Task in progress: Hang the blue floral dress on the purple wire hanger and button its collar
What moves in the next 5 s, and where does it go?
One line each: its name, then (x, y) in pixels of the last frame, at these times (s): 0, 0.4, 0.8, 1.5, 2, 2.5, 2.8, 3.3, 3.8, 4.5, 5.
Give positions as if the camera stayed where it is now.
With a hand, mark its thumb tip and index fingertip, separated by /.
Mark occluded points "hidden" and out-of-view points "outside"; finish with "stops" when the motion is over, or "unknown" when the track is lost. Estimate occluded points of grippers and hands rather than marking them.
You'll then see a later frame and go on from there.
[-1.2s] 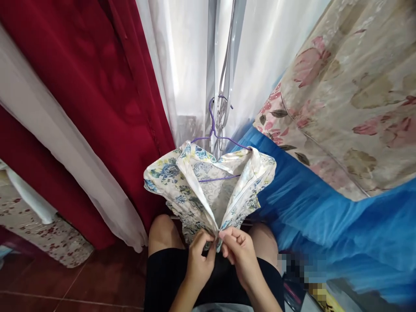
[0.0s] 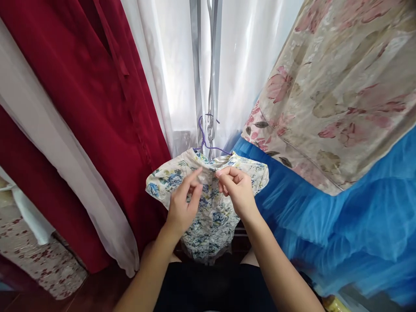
blue floral dress: (208, 206) (204, 197) (213, 200) (223, 249) (242, 226) (220, 209) (209, 211) (211, 198) (213, 205) (205, 204) (127, 256)
purple wire hanger: (205, 149) (205, 149) (205, 149) (205, 149) (205, 149) (205, 149) (205, 149) (205, 149) (205, 149) (172, 151) (149, 195)
left hand: (202, 191)/(205, 178) (171, 154)/(173, 156) (155, 188)/(154, 193) (224, 223)/(225, 215) (207, 237)/(210, 232) (196, 210)/(191, 217) (160, 200)/(161, 202) (158, 155)/(165, 150) (170, 161)/(166, 168) (170, 154)/(161, 163) (188, 162)/(196, 172)
right hand: (217, 171)/(218, 179) (206, 187)/(212, 195) (207, 212)/(214, 221) (226, 233)/(224, 242) (264, 193)/(264, 194) (232, 157)/(233, 160) (224, 161)/(226, 164) (225, 159)/(222, 162) (259, 163)/(243, 173) (251, 165)/(247, 182) (209, 225)/(206, 182)

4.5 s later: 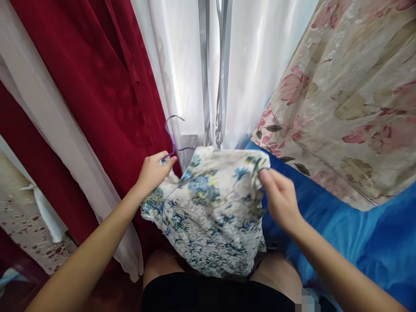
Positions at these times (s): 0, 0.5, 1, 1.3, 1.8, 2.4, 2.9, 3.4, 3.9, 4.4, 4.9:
blue floral dress: (211, 212) (129, 264) (200, 207) (203, 208) (211, 220) (212, 221) (233, 207) (216, 206) (222, 209) (221, 195) (238, 213)
purple wire hanger: (177, 156) (153, 202) (238, 145) (223, 148) (225, 156) stops
left hand: (176, 158)/(167, 167) (195, 167)/(202, 178) (180, 185)/(199, 186) (181, 219)/(181, 209) (202, 246)/(197, 230) (201, 252)/(198, 238) (226, 245)/(225, 241) (216, 254)/(230, 242) (225, 176)/(231, 171) (159, 167)/(161, 166) (197, 210)/(198, 211)
right hand: (263, 172)/(259, 191) (216, 236)/(213, 189) (270, 192)/(279, 162) (262, 188)/(267, 159) (253, 238)/(247, 231) (224, 240)/(228, 249) (224, 242)/(229, 254) (234, 166)/(233, 173) (233, 176)/(237, 186) (219, 203)/(225, 212) (264, 223)/(270, 232)

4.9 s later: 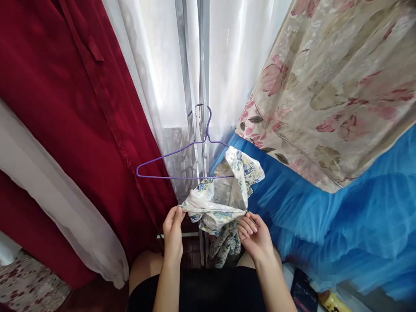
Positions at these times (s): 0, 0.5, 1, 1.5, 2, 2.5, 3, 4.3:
blue floral dress: (224, 206) (239, 231) (235, 256) (250, 276) (229, 280) (245, 250) (210, 208) (202, 213)
left hand: (183, 208)/(185, 208) (222, 222)/(228, 220) (227, 235)/(229, 219) (236, 303)/(222, 274) (209, 260)/(226, 260) (207, 255)/(205, 235) (159, 193)/(160, 193) (174, 163)/(168, 161)
right hand: (249, 213)/(255, 221) (225, 226)/(224, 231) (246, 221)/(231, 229) unknown

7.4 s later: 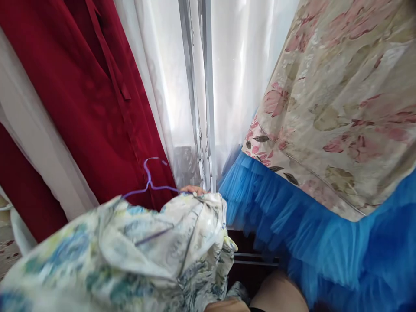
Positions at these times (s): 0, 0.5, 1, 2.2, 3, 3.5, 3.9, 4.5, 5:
blue floral dress: hidden (190, 233) (190, 232) (201, 226) (199, 219) (198, 213) (203, 228) (243, 294) (236, 235)

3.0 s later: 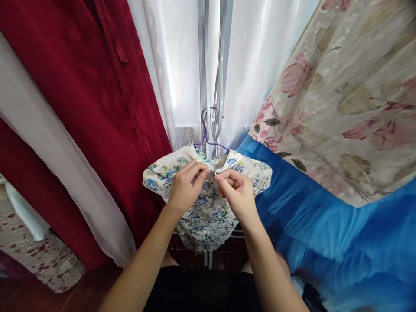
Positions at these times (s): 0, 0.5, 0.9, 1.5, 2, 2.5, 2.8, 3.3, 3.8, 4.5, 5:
blue floral dress: (208, 199) (205, 194) (208, 207) (248, 265) (242, 214) (209, 209) (219, 205) (211, 198) (207, 202) (201, 208) (110, 253)
purple wire hanger: (206, 147) (206, 147) (206, 147) (206, 147) (206, 147) (206, 147) (206, 147) (206, 147) (206, 147) (161, 148) (158, 198)
left hand: (208, 169)/(211, 171) (153, 139)/(158, 142) unknown
right hand: (215, 174)/(217, 183) (207, 191)/(212, 197) (221, 201)/(222, 212) (237, 273)/(232, 275) (270, 171)/(272, 172) (227, 156)/(224, 155) (233, 160)/(227, 154) (234, 158)/(231, 156) unknown

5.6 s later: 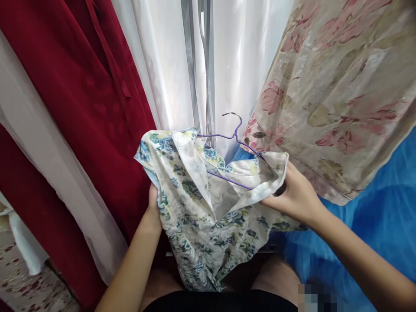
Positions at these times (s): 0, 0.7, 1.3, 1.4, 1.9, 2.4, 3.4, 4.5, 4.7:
blue floral dress: (208, 212) (220, 229) (217, 222) (217, 223) (222, 214) (220, 213) (222, 217) (231, 222) (245, 221)
purple wire hanger: (233, 149) (216, 167) stops
left hand: (168, 169)/(189, 173) (194, 235)/(189, 229) (207, 245)/(205, 236) (208, 244)/(207, 237) (216, 254)/(212, 244) (231, 258)/(233, 259) (221, 180)/(226, 181) (188, 219)/(189, 220) (209, 221)/(211, 224)
right hand: (253, 195)/(257, 161) (270, 199)/(275, 184) (225, 245)/(226, 252) (224, 248)/(224, 253) (228, 247)/(234, 263) (232, 231)/(237, 248) (227, 183)/(232, 194) (252, 227)/(252, 236) (255, 233)/(261, 253)

